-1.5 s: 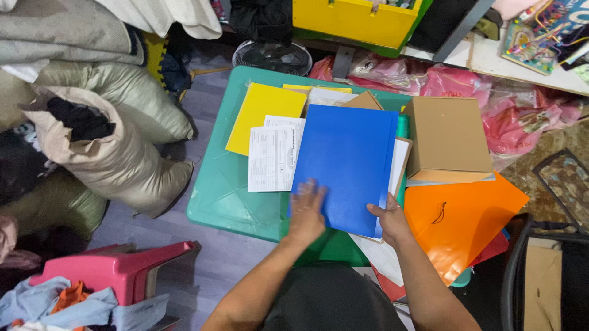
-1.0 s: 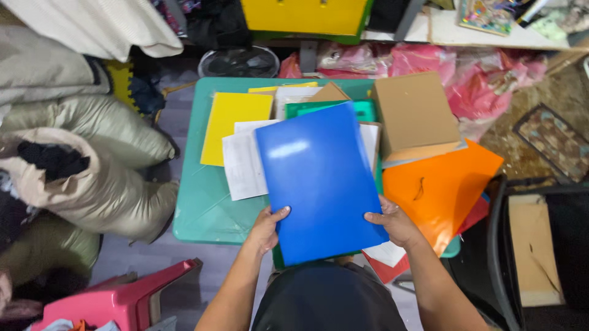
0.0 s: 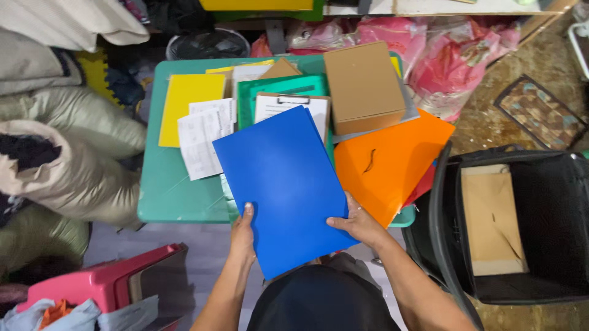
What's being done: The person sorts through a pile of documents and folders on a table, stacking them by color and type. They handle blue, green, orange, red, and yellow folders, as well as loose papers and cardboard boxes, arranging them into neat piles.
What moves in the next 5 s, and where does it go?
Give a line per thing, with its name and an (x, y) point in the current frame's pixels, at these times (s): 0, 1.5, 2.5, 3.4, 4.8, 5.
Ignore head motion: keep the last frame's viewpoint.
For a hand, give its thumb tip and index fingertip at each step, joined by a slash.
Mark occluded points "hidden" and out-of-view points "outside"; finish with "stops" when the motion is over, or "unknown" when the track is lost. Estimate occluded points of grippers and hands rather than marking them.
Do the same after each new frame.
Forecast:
blue folders: (285, 190) (300, 173) (509, 232) (497, 216) stops
left hand: (249, 205)/(259, 204) (258, 192)/(261, 185) (447, 258)/(443, 217) (494, 241)/(460, 221) (518, 277)/(478, 239) (476, 286)/(438, 247)
right hand: (326, 221)/(329, 191) (354, 204)/(356, 183) (567, 290)/(582, 273) (536, 249)/(537, 238) (545, 262)/(543, 239) (525, 266)/(526, 241)

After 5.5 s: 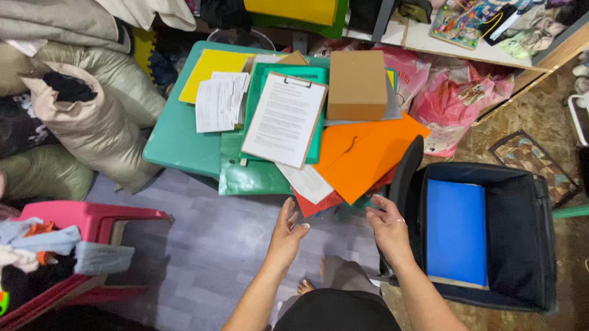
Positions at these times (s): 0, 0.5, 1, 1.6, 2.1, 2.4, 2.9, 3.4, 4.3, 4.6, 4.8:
clipboard with printed sheet: (284, 120) (284, 120) (286, 122) (272, 116) (159, 135) (170, 151) (178, 141) (184, 142) stops
translucent green zip folder: (283, 72) (283, 72) (283, 72) (283, 72) (283, 72) (283, 113) (280, 112) (280, 115) (312, 134) (310, 131) (308, 124)
left hand: (306, 228)/(290, 199) (268, 177)/(254, 159) (249, 144)/(239, 135) (234, 128)/(236, 123) (144, 164)/(146, 162) (158, 176)/(160, 174) (173, 162)/(165, 165) (236, 136)/(231, 127) (276, 131)/(280, 132) (293, 119)/(288, 121) (284, 105)/(281, 105)
right hand: (370, 214)/(375, 198) (332, 171)/(337, 160) (309, 149)/(316, 146) (297, 142)/(299, 140) (316, 150)/(329, 145) (310, 145)/(326, 140) (301, 136)/(319, 138) (299, 129)/(308, 122) (346, 158)/(353, 141) (344, 149)/(340, 145) (343, 142)/(339, 134)

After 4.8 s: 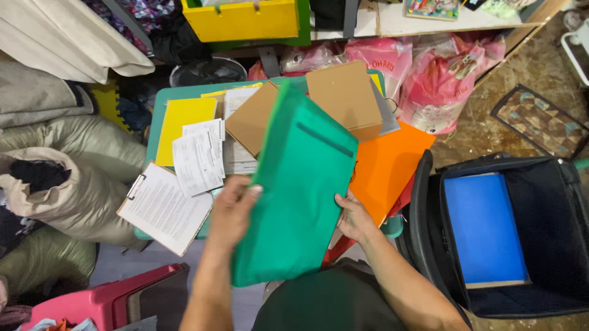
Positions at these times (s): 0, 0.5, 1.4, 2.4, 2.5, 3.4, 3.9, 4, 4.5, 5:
translucent green zip folder: (294, 188) (273, 200) (139, 221) (158, 219) stops
orange envelope with elastic cord: (387, 167) (387, 167) (387, 167) (387, 167) (387, 167) (387, 167) (364, 177) (361, 177) (340, 199) (351, 225)
left hand: (263, 192)/(260, 189) (246, 207)/(253, 199) (127, 257)/(128, 249) (137, 243)/(122, 243) (138, 244)/(112, 243) (306, 196)/(306, 184) (309, 191)/(304, 177) (304, 188)/(302, 174) (276, 208)/(284, 200) (299, 204)/(314, 193)
right hand: (337, 194)/(330, 182) (327, 197)/(322, 187) (187, 201)/(174, 174) (228, 209)/(223, 199) (243, 208)/(242, 198) (357, 207)/(353, 209) (374, 220)/(388, 212) (371, 217)/(378, 209) (357, 219)/(356, 213) (377, 239)/(383, 221)

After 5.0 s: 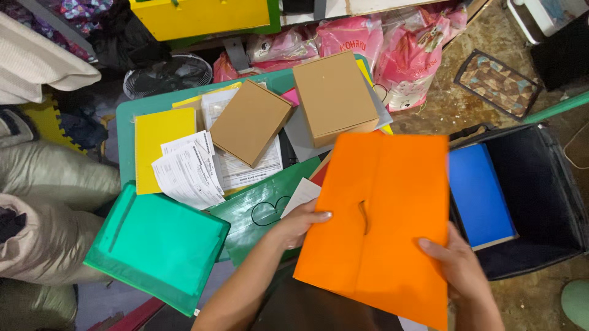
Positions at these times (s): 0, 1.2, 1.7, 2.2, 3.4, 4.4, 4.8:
orange envelope with elastic cord: (379, 223) (330, 169) (334, 167) (331, 168) (332, 163) (375, 124) (349, 144)
left hand: (330, 217)/(340, 200) (309, 204)/(277, 170) (249, 189)/(254, 182) (281, 197)/(264, 177) (310, 208)/(316, 213) (267, 195)/(270, 199) (266, 182)/(264, 181)
right hand: (422, 239)/(420, 218) (352, 198)/(354, 177) (367, 197)/(369, 175) (360, 196)/(361, 174) (352, 190)/(357, 173) (368, 186)/(376, 162) (344, 192)/(335, 185)

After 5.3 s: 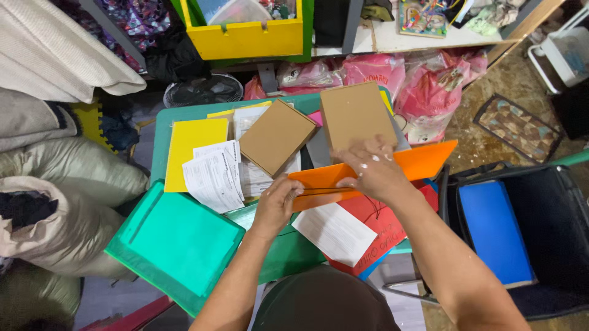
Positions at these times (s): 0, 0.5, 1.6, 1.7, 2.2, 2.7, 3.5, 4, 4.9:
orange envelope with elastic cord: (368, 177) (368, 184) (338, 200) (340, 189) (344, 183) (345, 165) (367, 170) (375, 174) (374, 186)
left hand: (298, 189)/(298, 186) (298, 174)/(297, 176) (324, 205)/(332, 197) (322, 206)/(330, 197) (332, 204)/(337, 206) (327, 204)/(329, 201) (334, 207)/(338, 204) (333, 208)/(336, 201) (325, 202)/(329, 204)
right hand: (343, 181)/(341, 154) (346, 185)/(349, 178) (375, 173)/(371, 165) (384, 165)/(384, 159) (400, 168)/(398, 152) (401, 159)/(404, 155) (410, 164)/(409, 145) (416, 174)/(413, 154) (417, 167)/(413, 167)

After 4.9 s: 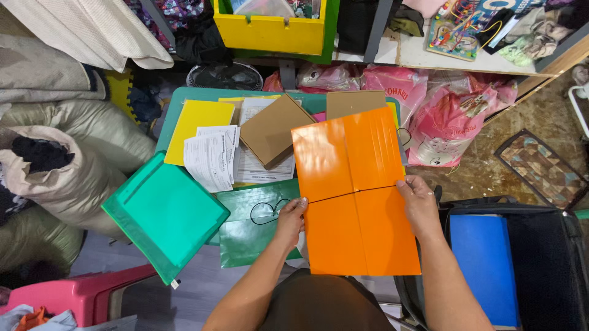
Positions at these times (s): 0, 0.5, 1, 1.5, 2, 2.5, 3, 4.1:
orange envelope with elastic cord: (355, 193) (352, 197) (351, 202) (347, 206) (346, 210) (342, 211) (338, 207) (328, 235)
left hand: (305, 201)/(310, 204) (305, 201)/(304, 193) (300, 200)/(303, 197) (306, 205)/(310, 201) (305, 205)/(308, 202) (301, 205)/(304, 200) (296, 202)/(299, 197) (288, 249)/(285, 231)
right hand: (400, 182)/(397, 181) (397, 185)/(392, 185) (392, 191)/(387, 190) (385, 203)/(381, 195) (384, 210)/(381, 199) (380, 213)/(377, 204) (378, 213)/(374, 202) (360, 259)/(360, 237)

